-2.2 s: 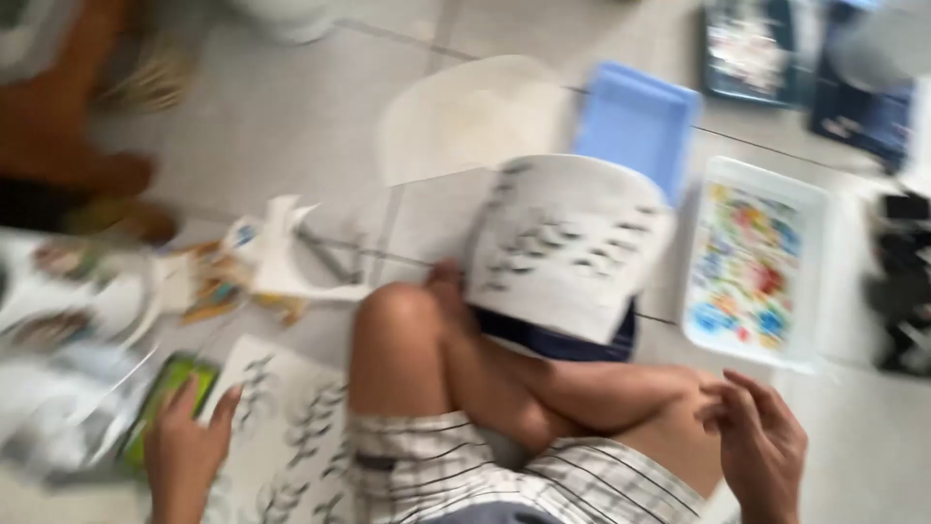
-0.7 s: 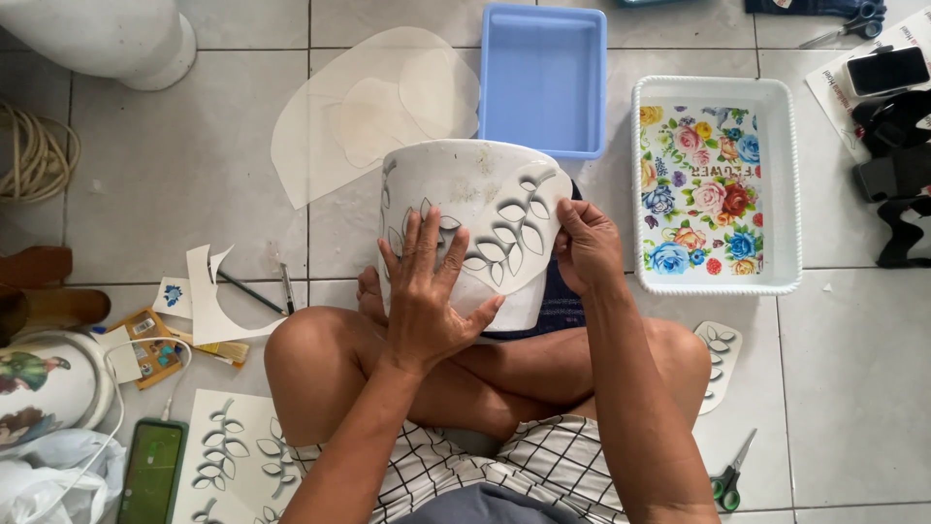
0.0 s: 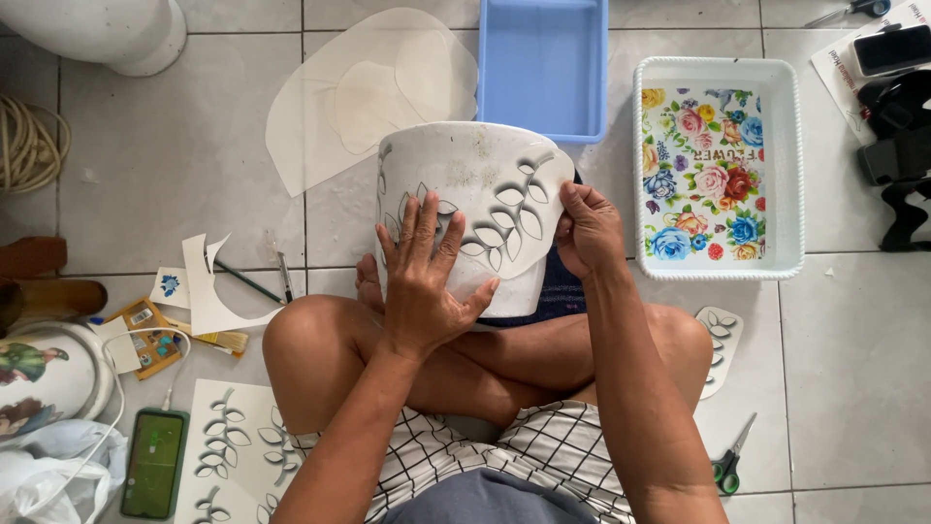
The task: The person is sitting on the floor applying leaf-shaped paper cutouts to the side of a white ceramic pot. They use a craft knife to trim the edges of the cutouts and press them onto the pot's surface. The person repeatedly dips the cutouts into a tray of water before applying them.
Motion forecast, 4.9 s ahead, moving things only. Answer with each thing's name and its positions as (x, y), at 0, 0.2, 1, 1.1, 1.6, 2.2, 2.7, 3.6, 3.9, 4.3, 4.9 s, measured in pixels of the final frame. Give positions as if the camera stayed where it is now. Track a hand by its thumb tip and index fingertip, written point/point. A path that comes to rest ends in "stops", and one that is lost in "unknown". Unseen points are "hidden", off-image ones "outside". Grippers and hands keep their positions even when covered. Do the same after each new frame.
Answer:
leaf decal backing paper: (516, 214) (518, 214) (526, 214) (526, 213) (527, 213) (526, 212) (526, 212) (526, 213) (526, 213) (530, 213) (540, 215)
left hand: (498, 279)/(462, 213) (498, 279)/(464, 214) (505, 306)/(464, 244) (506, 306)/(464, 244) (504, 288)/(447, 208) (538, 138)/(513, 142) (548, 125)/(513, 145) (557, 141)/(512, 157) (552, 142)/(509, 156) (564, 130)/(515, 142) (546, 233)/(523, 153)
right hand: (568, 185)/(562, 200) (570, 185)/(564, 198) (563, 197)/(563, 214) (564, 197)/(563, 214) (568, 197)/(564, 211) (564, 199)/(561, 213) (563, 197)/(561, 212) (561, 200)/(559, 212) (560, 201)/(557, 212) (565, 206)/(558, 218) (557, 223)/(552, 236)

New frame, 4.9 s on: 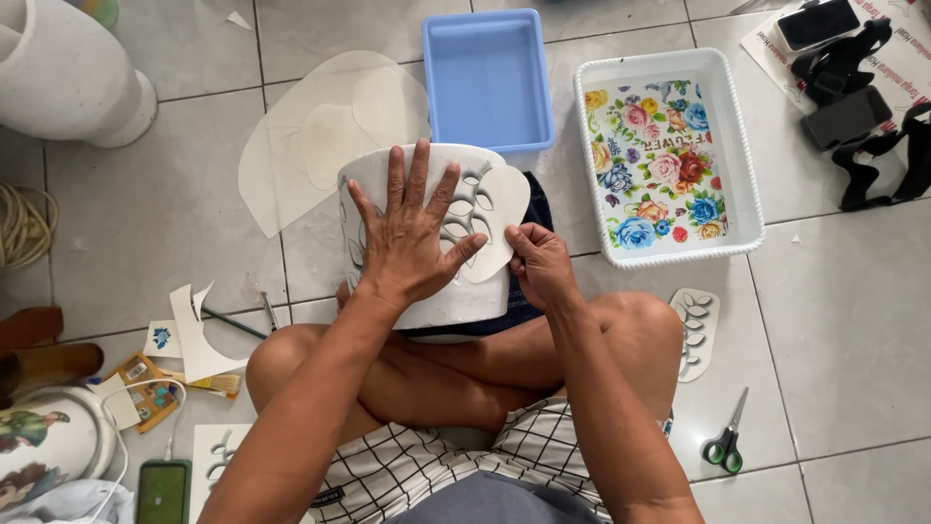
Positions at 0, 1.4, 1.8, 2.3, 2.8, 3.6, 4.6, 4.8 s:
leaf decal backing paper: (495, 223) (495, 223) (501, 223) (503, 224) (506, 224) (507, 228) (508, 235) (517, 235)
left hand: (488, 238)/(458, 167) (499, 311)/(472, 217) (497, 309)/(455, 214) (492, 299)/(421, 213) (491, 301)/(423, 215) (488, 298)/(419, 215) (472, 301)/(401, 218) (472, 300)/(401, 216)
right hand: (511, 228)/(510, 241) (516, 232)/(515, 241) (514, 234)/(516, 244) (515, 234)/(517, 244) (518, 236)/(519, 245) (517, 240)/(516, 249) (517, 244)/(519, 254) (532, 243)/(534, 253)

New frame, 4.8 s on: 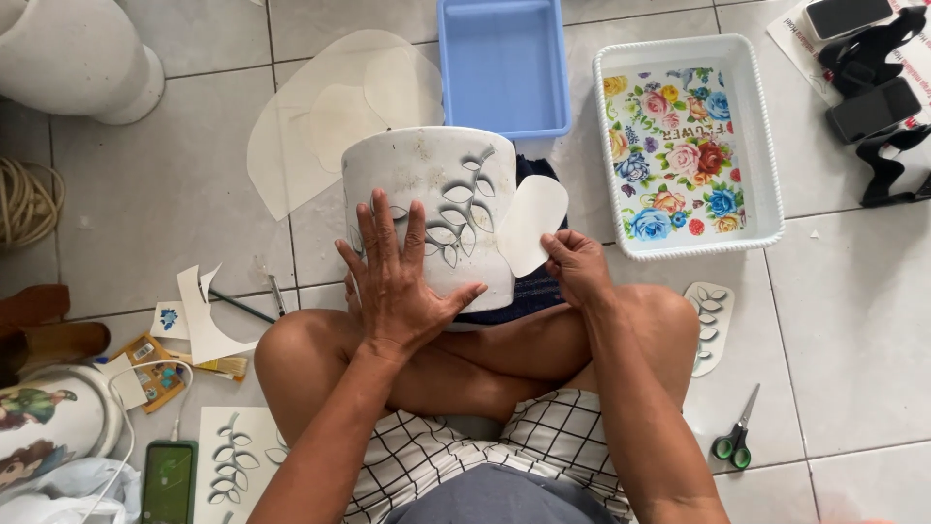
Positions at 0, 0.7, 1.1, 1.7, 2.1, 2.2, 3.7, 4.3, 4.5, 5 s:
white ceramic pot: (429, 221) (440, 217) (441, 209) (412, 208) (407, 205) (412, 211) (424, 227) (421, 226) (424, 219) (418, 219)
leaf decal backing paper: (531, 224) (639, 206) (628, 167) (422, 59) (361, 111) stops
left hand: (488, 288)/(418, 200) (508, 312)/(511, 233) (507, 312)/(516, 233) (485, 284)/(478, 250) (496, 297)/(487, 238) (495, 291)/(483, 226) (491, 301)/(481, 234) (489, 306)/(406, 220) (475, 313)/(386, 229) (457, 314)/(371, 241)
right hand: (547, 232)/(548, 242) (656, 226)/(656, 235) (643, 184)/(652, 198) (444, 47)/(441, 58) (543, 172)/(539, 135) (509, 223)/(506, 167) (488, 202)/(481, 142) (472, 288)/(459, 216) (478, 286)/(475, 208) (420, 325)/(416, 245)

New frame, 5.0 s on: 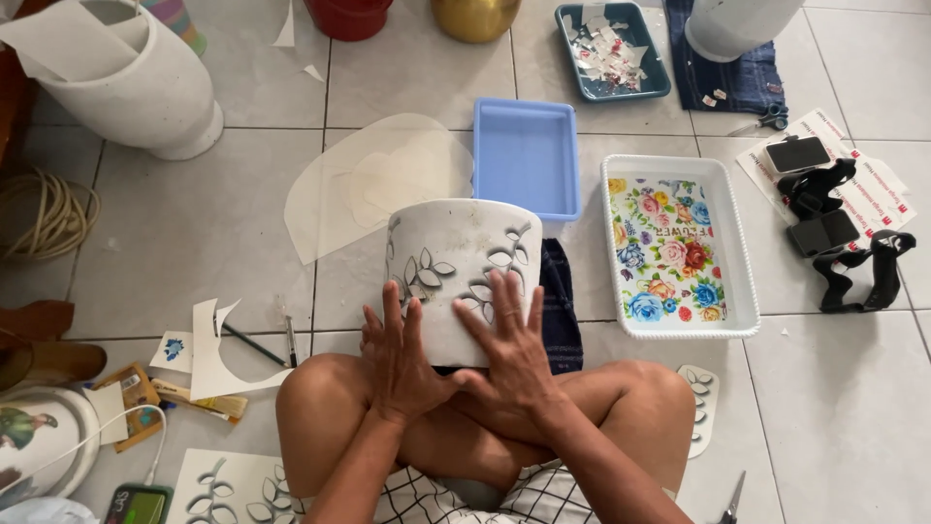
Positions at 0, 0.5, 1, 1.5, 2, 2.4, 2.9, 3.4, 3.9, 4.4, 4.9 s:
left hand: (479, 374)/(414, 297) (485, 380)/(408, 297) (485, 378)/(414, 294) (485, 376)/(413, 292) (484, 377)/(413, 295) (483, 373)/(408, 293) (482, 374)/(402, 298) (446, 378)/(375, 329) (515, 403)/(475, 348) (592, 423)/(560, 352) (550, 408)/(519, 350)
right hand: (448, 380)/(452, 305) (469, 381)/(477, 307) (514, 382)/(511, 305) (537, 300)/(523, 234) (555, 277)/(547, 221) (545, 305)/(526, 247) (507, 371)/(508, 297) (592, 388)/(591, 356) (524, 343)/(513, 315) (523, 327)/(503, 306) (558, 334)/(525, 311)

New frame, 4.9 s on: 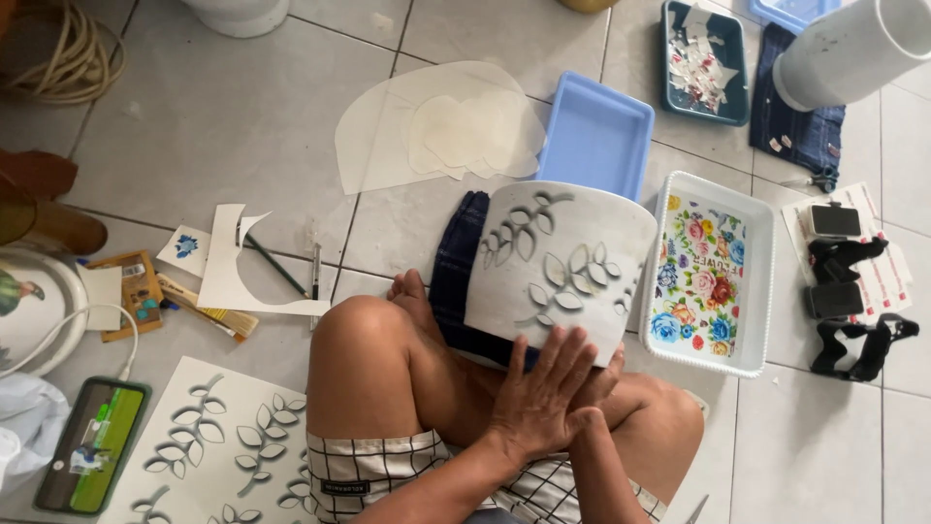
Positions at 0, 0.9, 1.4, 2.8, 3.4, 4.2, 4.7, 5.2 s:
white ceramic pot: (560, 271) (539, 264) (582, 277) (531, 257) stops
left hand: (601, 408)/(593, 346) (555, 397)/(524, 331) (591, 393)/(635, 361) (508, 373)/(509, 316) (515, 369)/(526, 322) (529, 384)/(533, 342) (522, 380)/(523, 338) (498, 357)/(496, 319)
right hand: (611, 336)/(579, 304) (597, 348)/(587, 320) (668, 371)/(680, 356) (622, 351)/(632, 334) (615, 346)/(619, 329) (735, 451)/(738, 448) (711, 331)/(714, 322) (695, 421)/(713, 438)

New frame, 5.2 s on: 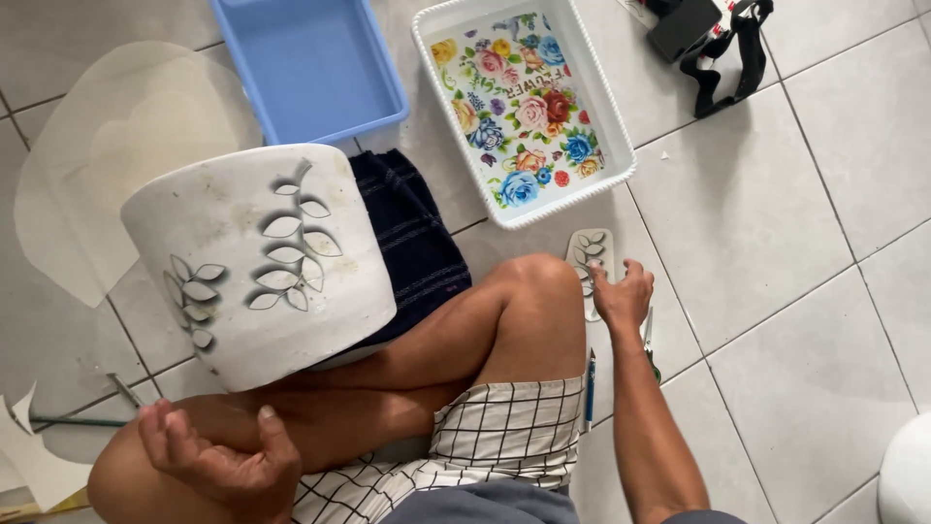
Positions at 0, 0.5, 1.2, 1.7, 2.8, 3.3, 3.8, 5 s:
leaf decal backing paper: (131, 134) (131, 134) (131, 134) (154, 153) (147, 144) (63, 162) outside outside
blue craft knife: (591, 387) (591, 387) (591, 387) hidden hidden (584, 380) (437, 187) (355, 176)
left hand: (261, 414)/(175, 416) (260, 422)/(179, 423) (198, 462)/(108, 481) (160, 166)/(110, 154) (139, 118)/(133, 129) unknown
right hand: (595, 264)/(626, 262) (612, 359)/(622, 355) (412, 177)/(414, 167) (435, 232)/(436, 228) (610, 250)/(610, 243) (576, 381)/(589, 377) (453, 194)/(447, 190) (368, 183)/(359, 174)

